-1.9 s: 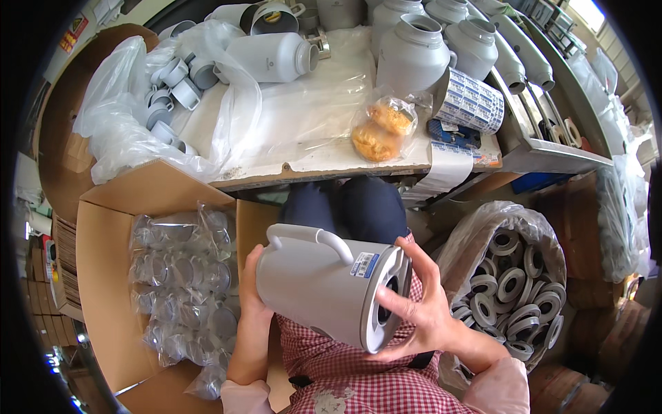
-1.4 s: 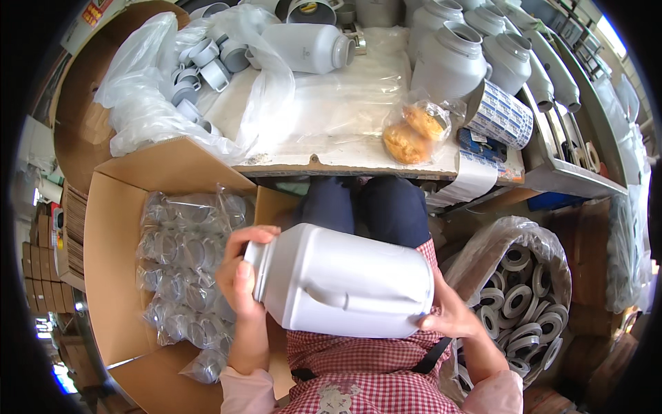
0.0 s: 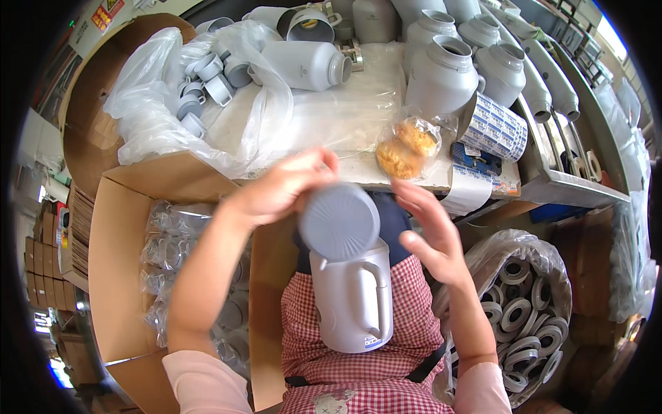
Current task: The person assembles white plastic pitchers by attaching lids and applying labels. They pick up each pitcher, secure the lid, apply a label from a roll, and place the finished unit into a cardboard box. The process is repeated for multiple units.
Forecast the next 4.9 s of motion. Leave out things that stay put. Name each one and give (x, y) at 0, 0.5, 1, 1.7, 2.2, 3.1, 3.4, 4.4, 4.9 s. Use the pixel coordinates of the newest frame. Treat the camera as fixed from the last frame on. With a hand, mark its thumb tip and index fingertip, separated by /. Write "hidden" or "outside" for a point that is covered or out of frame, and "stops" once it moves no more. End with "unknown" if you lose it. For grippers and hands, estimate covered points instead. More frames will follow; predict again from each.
white plastic pitcher: (352, 295) (352, 295) (348, 303) (347, 318) (344, 322) (345, 302) (345, 302) (354, 311) (184, 302)
cup-shaped lid with gray top: (339, 224) (344, 218) (345, 241) (341, 247) (336, 262) (341, 238) (341, 238) (355, 244) (219, 339)
clear plastic bag: hidden hidden hidden hidden hidden (321, 141) (316, 177) (359, 286) (195, 287)
left hand: (327, 169)/(337, 173) (301, 206)/(329, 198) (307, 232)/(335, 221) (332, 245)/(332, 223) (321, 258)/(324, 245) (306, 131)/(319, 130) (245, 162)/(253, 180) (328, 364)/(351, 356) (169, 296)/(168, 277)
right hand: (403, 238)/(399, 190) (357, 209)/(352, 201) (359, 233)/(358, 217) (353, 233)/(349, 223) (348, 247)/(347, 237) (321, 113)/(325, 116) (341, 162)/(339, 161) (408, 385)/(401, 380) (420, 332)/(409, 323)

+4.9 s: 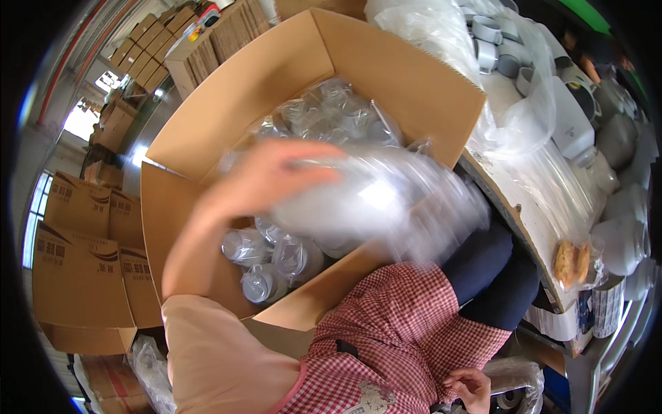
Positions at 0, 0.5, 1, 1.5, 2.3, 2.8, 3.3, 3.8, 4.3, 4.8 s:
white plastic pitcher: (336, 202) (218, 214) hidden hidden hidden hidden hidden hidden hidden hidden
white plastic pitcher: hidden hidden hidden (623, 332) hidden (501, 342) (525, 336) (525, 336) (525, 336) (523, 341)
cup-shaped lid with gray top: (295, 241) (208, 210) hidden hidden hidden hidden hidden hidden hidden hidden
clear plastic bag: (367, 202) (216, 212) hidden hidden hidden hidden hidden hidden hidden hidden
left hand: (329, 182)/(340, 162) (244, 226)/(246, 219) (261, 191)/(263, 185) (270, 180)/(274, 175) (502, 271)/(518, 276) (515, 289)/(496, 286) (556, 319)/(560, 317) (522, 355)/(522, 354) (520, 342)/(519, 340) (541, 310)/(542, 304)
right hand: (453, 384)/(453, 371) (443, 372)/(441, 360) (463, 352)/(458, 343) (590, 366)/(608, 369) unknown

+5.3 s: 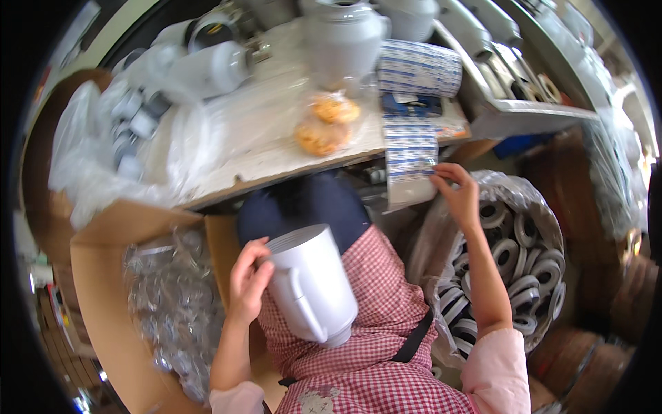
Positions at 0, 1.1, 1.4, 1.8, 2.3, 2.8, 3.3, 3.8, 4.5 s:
white plastic pitcher: (310, 285) (303, 288) (294, 290) (296, 291) (306, 280) (302, 301) (263, 274) (256, 270) (269, 273)
small blue and white label: (430, 166) (317, 271) (302, 269) (300, 267) (329, 283) (353, 296) (309, 256) (291, 228) (345, 261)
gray plastic base ring: hidden hidden hidden hidden hidden (469, 283) (368, 242) (311, 257) (353, 259)
left hand: (270, 266)/(271, 259) (287, 280)/(284, 270) (284, 277)/(282, 273) (293, 274)/(284, 273) (268, 350)/(246, 283) (236, 262)/(243, 251) (179, 255)/(196, 238) (193, 264)/(212, 252) (179, 273)/(203, 270)
right hand: (434, 178)/(437, 168) (328, 265)/(329, 258) (310, 266)/(311, 261) (311, 269)/(315, 260) (332, 226)/(328, 235) (464, 301)/(474, 291) (369, 282)/(370, 251) (309, 314)/(315, 209) (363, 301)/(352, 234)

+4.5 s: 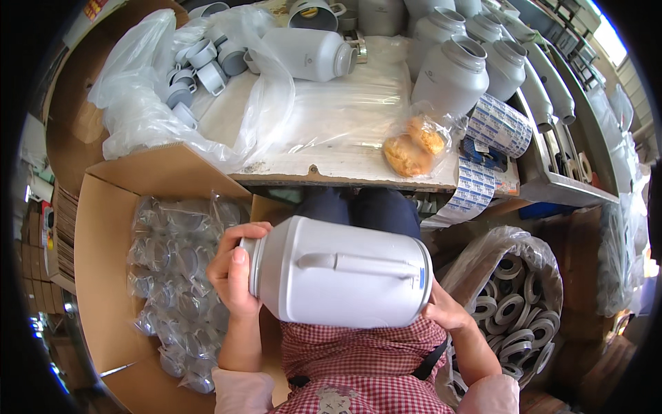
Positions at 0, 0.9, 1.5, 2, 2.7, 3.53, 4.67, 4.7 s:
white plastic pitcher: (339, 273) (354, 287) (356, 270) (362, 303) (378, 319) (364, 321) stops
cup-shaped lid with gray top: (211, 78) (211, 78) (207, 84) (375, 216) (390, 246) (361, 249) stops
small blue and white label: (419, 277) hidden hidden hidden (369, 368) hidden hidden hidden
left hand: (242, 250)/(265, 253) (343, 139)/(342, 154) (220, 88)/(217, 89) (361, 232)/(349, 229) (361, 281)/(366, 229) (332, 225)/(350, 224) (315, 101)/(326, 105) (314, 99)/(325, 102)
right hand: (423, 316)/(406, 254) (368, 292)/(356, 262) (406, 247)/(377, 258) (387, 226)/(383, 186) (415, 235)/(397, 215) (341, 142)/(344, 137) (328, 88)/(332, 88) (327, 89)/(331, 88)

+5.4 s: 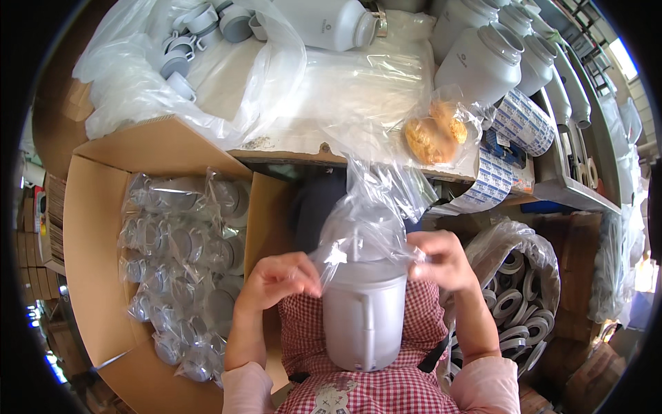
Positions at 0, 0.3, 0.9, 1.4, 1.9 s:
white plastic pitcher: (364, 310) (364, 310) (382, 319) (129, 362) (150, 333)
cup-shaped lid with gray top: (367, 233) (367, 233) (375, 229) (131, 383) hidden
clear plastic bag: (369, 217) (369, 276) (376, 309) (130, 355) (150, 331)
left hand: (301, 293)/(311, 299) (312, 371)/(322, 366) (382, 342)/(394, 330) (136, 328)/(130, 329) (133, 329)/(123, 330)
right hand: (409, 278)/(413, 274) (409, 362)/(404, 353) (435, 363)/(434, 361) (445, 241)/(442, 247) (444, 243)/(444, 250)

